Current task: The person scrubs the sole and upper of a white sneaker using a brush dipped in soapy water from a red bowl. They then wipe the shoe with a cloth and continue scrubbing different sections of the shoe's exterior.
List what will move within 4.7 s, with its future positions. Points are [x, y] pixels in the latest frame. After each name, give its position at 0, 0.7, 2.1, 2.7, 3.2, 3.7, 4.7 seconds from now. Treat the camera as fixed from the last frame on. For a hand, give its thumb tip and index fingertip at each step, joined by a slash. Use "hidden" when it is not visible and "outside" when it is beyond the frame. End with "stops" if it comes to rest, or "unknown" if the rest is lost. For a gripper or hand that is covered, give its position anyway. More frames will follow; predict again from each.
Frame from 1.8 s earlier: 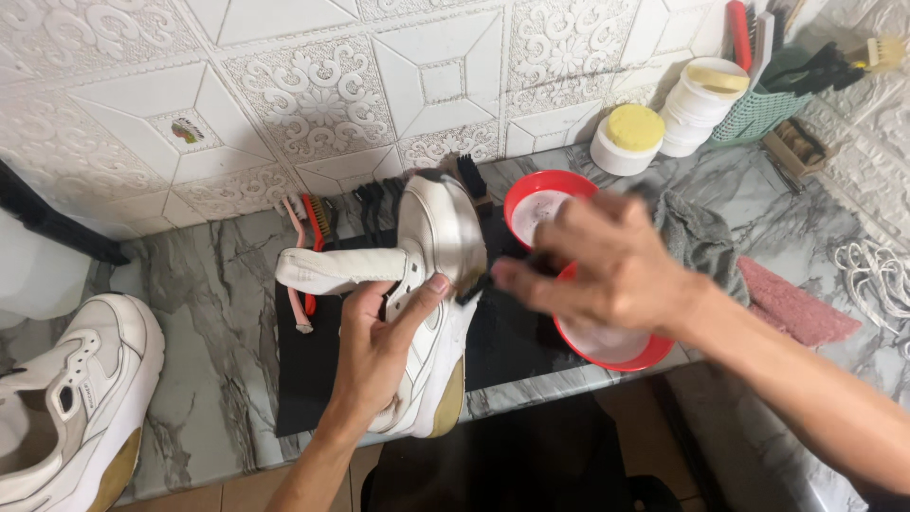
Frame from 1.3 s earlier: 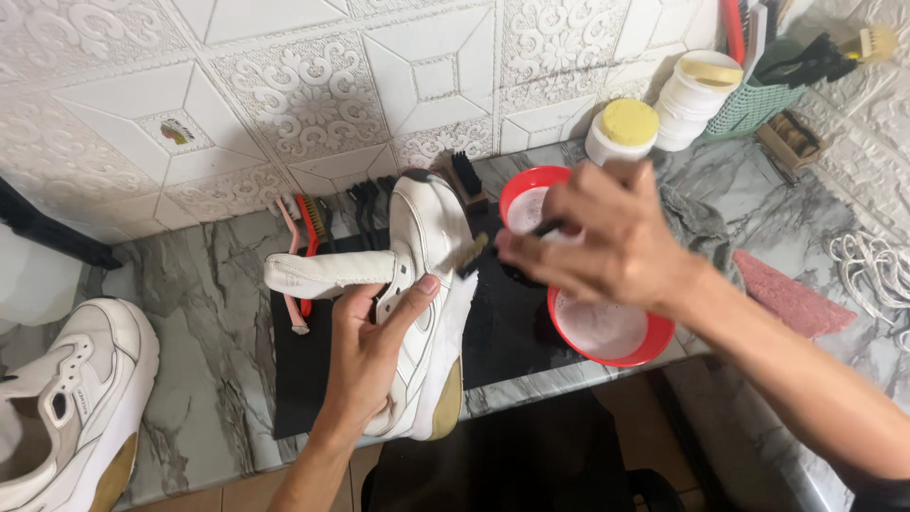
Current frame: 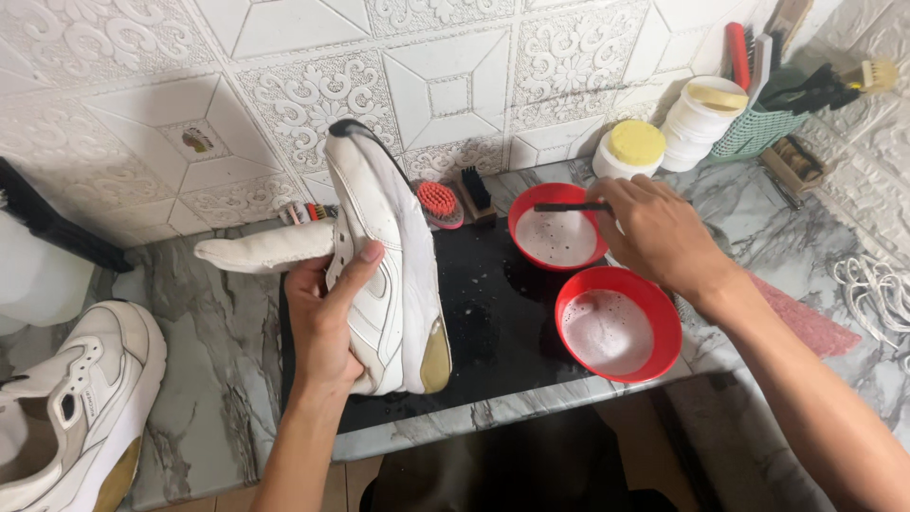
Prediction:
white sneaker: [387, 263] [377, 207] [414, 261] [379, 236] [395, 230] [403, 241] [494, 243]
black-handled brush with brass-colored bristles: [586, 208] [635, 300] [500, 260] [618, 202] [608, 214] [632, 275] [551, 280]
left hand: [383, 245]/[372, 256] [355, 229]/[359, 191] [416, 243]/[406, 266] [355, 230]/[355, 227] [340, 244]/[351, 229] [354, 243]/[354, 240] [486, 222]/[487, 245]
right hand: [602, 224]/[594, 211] [651, 318]/[647, 298] [500, 264]/[508, 272] [634, 225]/[629, 203] [625, 230]/[620, 218] [656, 282]/[642, 280] [544, 298]/[574, 276]

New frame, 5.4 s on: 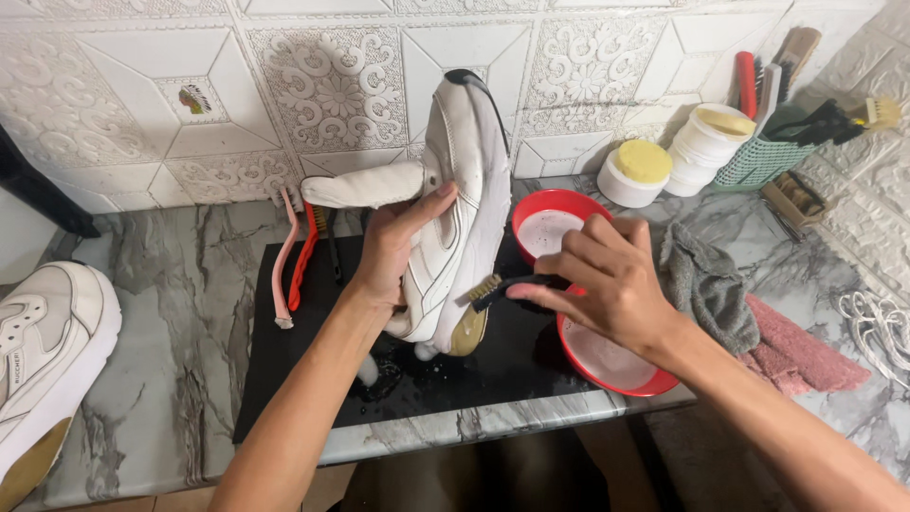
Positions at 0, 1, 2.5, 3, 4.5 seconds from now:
white sneaker: [461, 220] [454, 234] [470, 244] [461, 236] [461, 229]
black-handled brush with brass-colored bristles: [529, 283] [604, 186] [545, 298] [552, 264] [549, 310]
left hand: [445, 191]/[458, 208] [447, 182]/[449, 200] [471, 218]/[482, 212] [459, 211]/[465, 208] [458, 209]/[468, 208]
right hand: [510, 292]/[544, 282] [609, 204]/[622, 184] [556, 306]/[520, 305] [539, 290]/[533, 275] [554, 331]/[545, 324]

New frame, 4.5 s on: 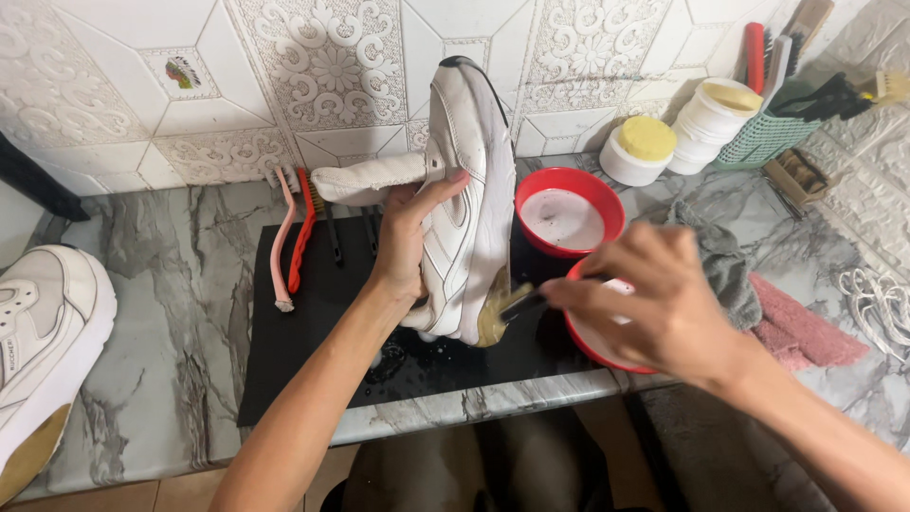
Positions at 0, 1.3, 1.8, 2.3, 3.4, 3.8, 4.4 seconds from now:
white sneaker: [466, 206] [463, 206] [461, 211] [460, 207] [424, 192] [428, 190] [446, 201]
black-handled brush with brass-colored bristles: [557, 289] [517, 271] [539, 222] [577, 178] [645, 213] [659, 278] [529, 248]
left hand: [463, 186]/[474, 185] [459, 185]/[462, 187] [457, 193]/[468, 185] [459, 185]/[465, 185] [413, 175]/[418, 157] [417, 181]/[415, 172] [440, 194]/[443, 182]
right hand: [562, 310]/[554, 303] [502, 310]/[494, 300] [500, 246]/[498, 242] [513, 198]/[541, 185] [655, 230]/[653, 210] [686, 305]/[670, 277] [523, 263]/[505, 261]

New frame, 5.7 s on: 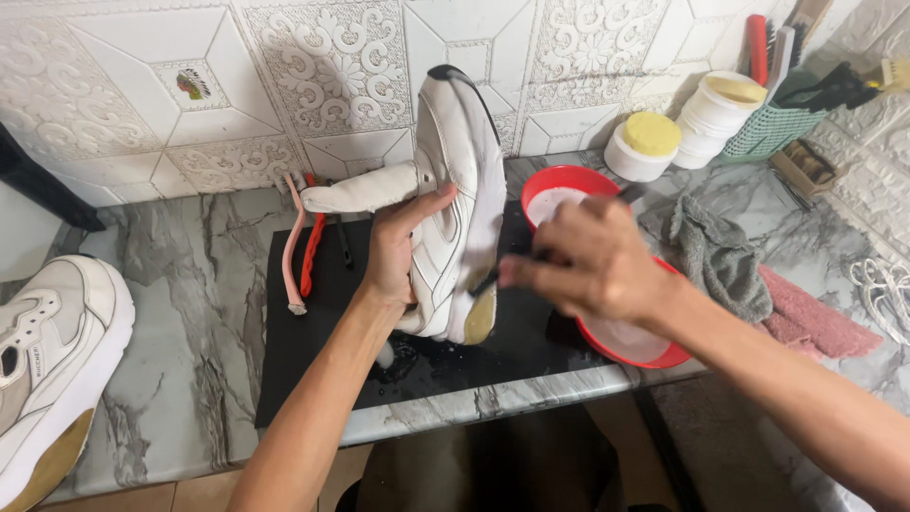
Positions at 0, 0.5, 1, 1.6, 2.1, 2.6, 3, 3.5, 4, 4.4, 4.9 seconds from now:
white sneaker: [455, 210] [457, 213] [459, 219] [458, 220] [469, 274] [463, 305] [461, 321] [445, 329] [425, 328] [340, 306] [355, 318]
black-handled brush with brass-colored bristles: [537, 253] [581, 195] [562, 226] [578, 216] [633, 266] [649, 302] [758, 217] [734, 211] [639, 136] [483, 305] [520, 350]
pink cloth: [810, 319] [810, 319] [810, 319] [810, 319] [810, 319] [810, 319] [810, 319] [810, 319] [810, 319] [810, 319] [782, 309]
left hand: [442, 197]/[455, 191] [449, 198]/[457, 193] [445, 203]/[455, 200] [459, 204]/[462, 192] [485, 253]/[480, 254] [477, 304]/[490, 292] [478, 312]/[483, 310] [465, 328]/[476, 313] [422, 338]/[431, 289] [318, 278]/[310, 254] [332, 291]/[324, 265]
right hand: [527, 288]/[515, 281] [533, 213]/[553, 220] [527, 242]/[535, 251] [539, 227]/[553, 236] [559, 282]/[563, 283] [552, 317]/[559, 309] [580, 249]/[606, 230] [563, 248]/[585, 222] [565, 146]/[560, 136] [499, 341]/[462, 312] [757, 335]/[794, 287]

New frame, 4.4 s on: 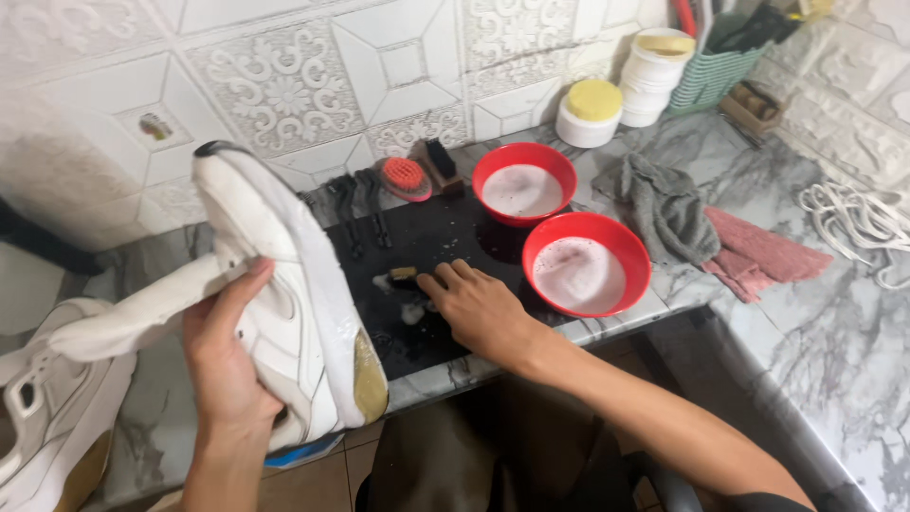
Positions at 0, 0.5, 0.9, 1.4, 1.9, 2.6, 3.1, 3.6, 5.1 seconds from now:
white sneaker: [291, 299] [307, 307] [350, 301] [403, 320] [382, 320] [337, 305] [291, 274] [260, 268] [341, 263]
black-handled brush with brass-colored bristles: [434, 282] [452, 327] stops
pink cloth: [761, 255] [728, 244] [830, 188] [448, 231] [442, 328] [434, 376] [381, 383] [376, 393] [433, 450]
left hand: [265, 276]/[258, 257] [279, 285]/[273, 265] [344, 284]/[330, 241] [414, 320]/[422, 300] [389, 341]/[403, 309] [360, 319]/[346, 280] [277, 265]/[267, 247] [244, 258]/[236, 249] [296, 260]/[288, 239]
right hand: [467, 316]/[427, 294] [709, 273]/[740, 222] [876, 190]/[872, 193] [477, 276]/[466, 230] [467, 357]/[479, 328] [469, 375]/[436, 344] [418, 400]/[397, 376] [417, 420]/[393, 397] [466, 401]/[465, 368]

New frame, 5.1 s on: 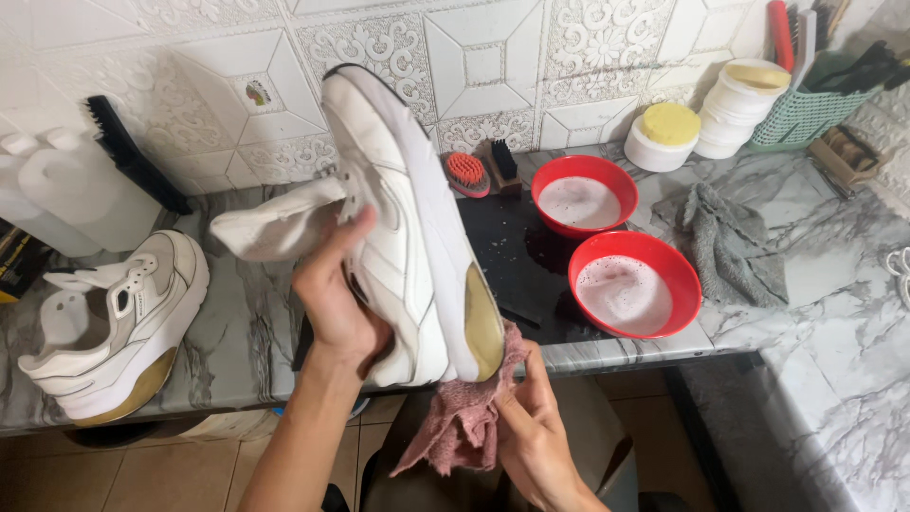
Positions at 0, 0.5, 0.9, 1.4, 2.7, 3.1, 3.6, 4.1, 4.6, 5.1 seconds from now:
white sneaker: [405, 235] [418, 247] [419, 222] [313, 222] [333, 262] [375, 267] [409, 264] [478, 262] [473, 255] [475, 272]
black-handled brush with brass-colored bristles: [515, 317] [515, 317] [515, 317] [515, 317] [602, 176] [636, 189] [655, 246] [578, 286] [573, 270] [580, 269]
pink cloth: [462, 412] [529, 367] [481, 358] [806, 275] [818, 301] stops
left hand: [367, 224]/[363, 206] [443, 302]/[407, 212] [442, 305]/[426, 239] [345, 289]/[364, 278] [361, 351]/[339, 389] [388, 333]/[404, 322] [418, 316]/[377, 355] [485, 323]/[486, 291] [477, 317]/[469, 293] [478, 328]/[462, 344]
right hand: [494, 388]/[498, 358] [534, 387]/[537, 347] [510, 391]/[491, 362] [795, 292]/[846, 247] [626, 183]/[602, 184] [652, 212]/[643, 192] [699, 272]/[666, 247] [551, 333]/[549, 310] [539, 317]/[543, 292] [545, 307]/[551, 283]

